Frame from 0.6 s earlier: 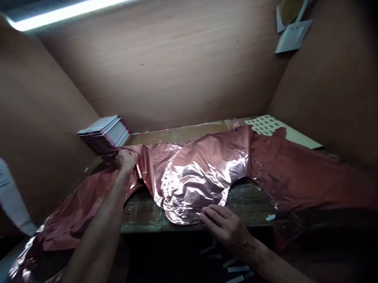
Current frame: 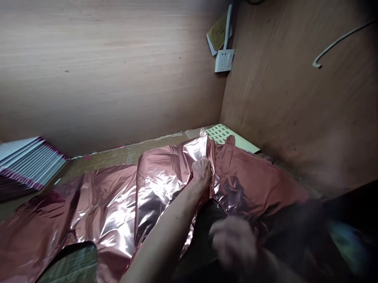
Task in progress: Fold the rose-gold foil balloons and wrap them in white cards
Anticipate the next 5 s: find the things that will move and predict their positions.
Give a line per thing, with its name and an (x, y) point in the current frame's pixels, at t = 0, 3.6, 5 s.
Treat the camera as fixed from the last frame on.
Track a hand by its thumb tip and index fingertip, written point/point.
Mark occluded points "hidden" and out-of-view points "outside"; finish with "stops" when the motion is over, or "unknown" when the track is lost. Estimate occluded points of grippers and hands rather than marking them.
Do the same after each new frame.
rose-gold foil balloon: (162, 193) (142, 191) outside
left hand: (205, 168)/(205, 165) (120, 195)/(106, 202) outside
right hand: (211, 231)/(211, 231) (165, 171)/(168, 177) outside/(153, 279)

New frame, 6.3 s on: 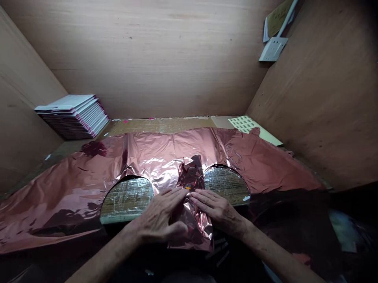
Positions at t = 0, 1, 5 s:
rose-gold foil balloon: (191, 204) (184, 185) (176, 227)
left hand: (188, 233)/(191, 194) (178, 172)/(183, 168) (150, 206)/(151, 207)
right hand: (202, 207)/(190, 200) (186, 175)/(187, 168) (171, 212)/(173, 209)

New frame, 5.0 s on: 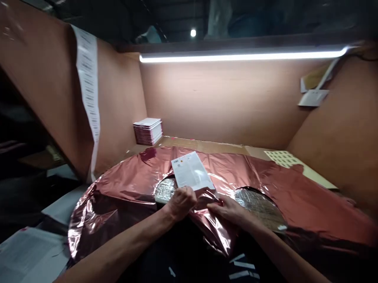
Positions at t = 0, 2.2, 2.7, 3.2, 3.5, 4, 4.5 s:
white printed card: (193, 173) hidden (215, 190) (217, 196) (217, 195) (218, 191) (218, 187)

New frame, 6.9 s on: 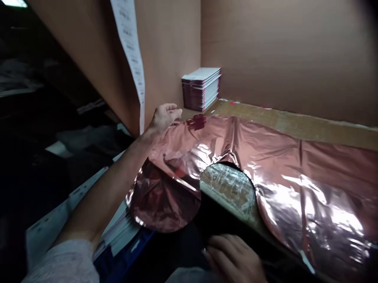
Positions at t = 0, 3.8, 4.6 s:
rose-gold foil balloon: (292, 181) (347, 192) outside
left hand: (179, 110)/(177, 108) (359, 191)/(333, 170) unknown

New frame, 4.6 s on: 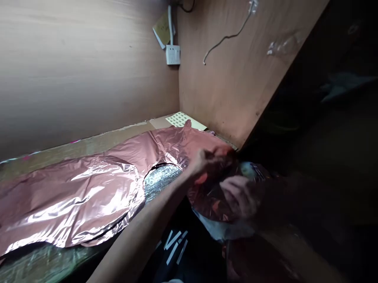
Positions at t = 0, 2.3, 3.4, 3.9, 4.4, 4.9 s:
rose-gold foil balloon: (97, 185) (132, 174) (134, 167) (138, 177) (121, 183) (109, 184)
right hand: (224, 187)/(218, 178) (174, 122)/(178, 129) (184, 123)/(185, 126) unknown

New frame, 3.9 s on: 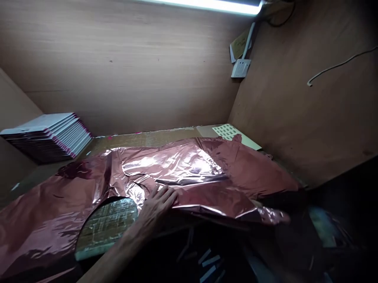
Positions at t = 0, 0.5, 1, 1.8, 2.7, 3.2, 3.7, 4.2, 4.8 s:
rose-gold foil balloon: (189, 181) (175, 181) (165, 178) (160, 164) (172, 208) (170, 204) (164, 206) (173, 229) (168, 207)
left hand: (170, 204)/(179, 193) (149, 199)/(153, 190) (162, 214)/(157, 185) (145, 163)/(136, 171) (173, 220)/(175, 197) (154, 224)/(159, 198) (166, 239)/(167, 203) (153, 257)/(168, 222) (157, 203)/(161, 196)

